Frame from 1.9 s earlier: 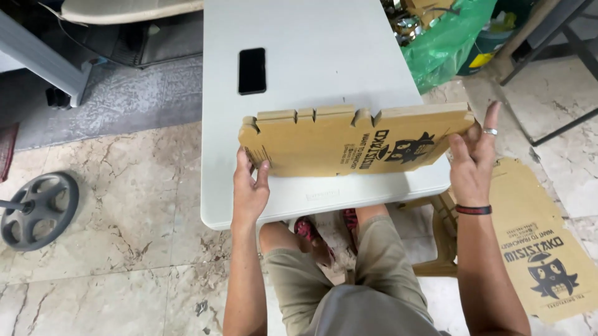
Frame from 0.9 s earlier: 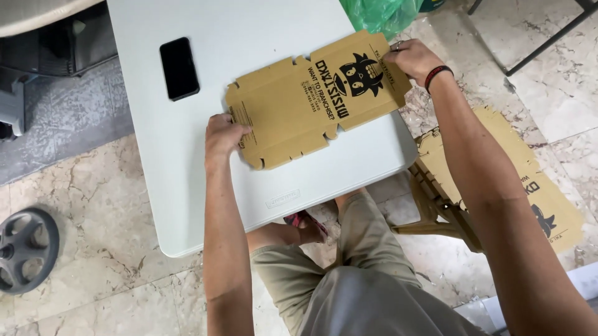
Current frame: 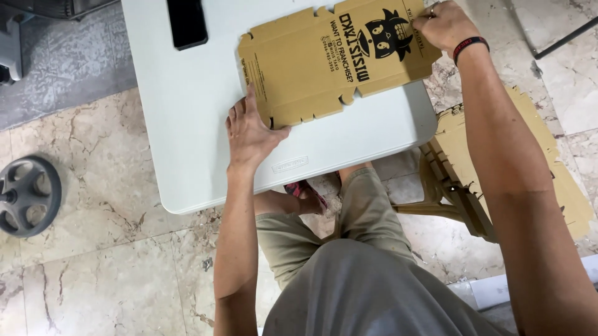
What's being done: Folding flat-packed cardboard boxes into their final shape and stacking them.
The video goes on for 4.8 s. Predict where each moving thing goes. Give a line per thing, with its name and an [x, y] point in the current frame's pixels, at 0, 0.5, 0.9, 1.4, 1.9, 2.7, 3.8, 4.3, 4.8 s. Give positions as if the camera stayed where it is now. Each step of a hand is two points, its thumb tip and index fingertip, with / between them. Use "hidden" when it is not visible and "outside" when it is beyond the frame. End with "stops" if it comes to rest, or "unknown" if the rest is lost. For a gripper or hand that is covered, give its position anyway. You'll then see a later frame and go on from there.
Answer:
stack of flat printed cardboard box blanks: [336, 62] [336, 60] [333, 47] stops
thick stack of flat printed cardboard box blanks: [533, 163] [533, 163] [533, 163] [525, 166] [531, 159] [537, 159] [495, 262] [291, 147] [284, 146]
left hand: [290, 128]/[248, 84] [292, 130]/[251, 86] [342, 191]/[331, 173] [469, 128]/[455, 99] [466, 131]/[455, 106] [468, 129]/[455, 103] [374, 207]/[384, 193] [200, 180]/[189, 174] [201, 170]/[175, 138]
right hand: [416, 22]/[419, 20] [417, 21]/[425, 15] [594, 176]/outside [527, 231]/[537, 239] [537, 227]/[547, 243] [558, 223]/[565, 237] outside [405, 132]/[402, 104] [394, 116]/[409, 78]

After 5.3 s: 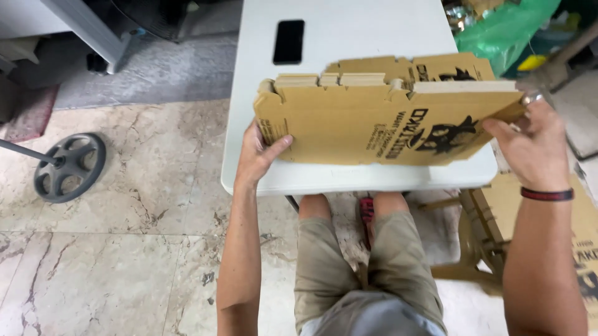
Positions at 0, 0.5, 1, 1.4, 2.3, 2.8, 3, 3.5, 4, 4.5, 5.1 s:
thick stack of flat printed cardboard box blanks: [385, 121] [364, 118] [370, 126] [340, 258] [344, 266] [349, 268] [341, 286] [335, 291] [352, 302] [351, 312] [351, 315]
left hand: [289, 134]/[280, 109] [291, 130]/[279, 109] [290, 162]/[268, 143] [300, 254]/[290, 257] [277, 271]/[280, 257] [281, 233]/[273, 218] [329, 221]/[335, 228] [309, 238]/[308, 258] [297, 252]/[297, 276] [293, 259]/[292, 282] [291, 265]/[292, 288]
right hand: [484, 120]/[493, 101] [479, 111]/[505, 70] [474, 147]/[497, 136] [385, 249]/[396, 239] [369, 233]/[388, 223] [350, 246]/[376, 234] [332, 266]/[355, 251] [318, 282]/[341, 263] [402, 302]/[374, 264] [401, 322]/[388, 314] [402, 322]/[395, 319]

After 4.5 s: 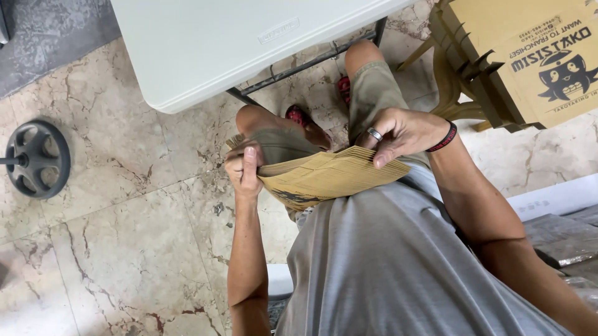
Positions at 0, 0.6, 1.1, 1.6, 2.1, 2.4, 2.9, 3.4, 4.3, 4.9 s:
thick stack of flat printed cardboard box blanks: [322, 177] [324, 180] [326, 178] [327, 169] [326, 165] stops
right hand: [371, 167]/[358, 165] [373, 167]/[367, 168] [366, 154]/[360, 159] [368, 165]/[343, 143] [362, 152]/[344, 138] [359, 141]/[338, 131] [358, 152]/[346, 137] [356, 146]/[337, 137] [351, 150]/[335, 139] [351, 158]/[334, 135]

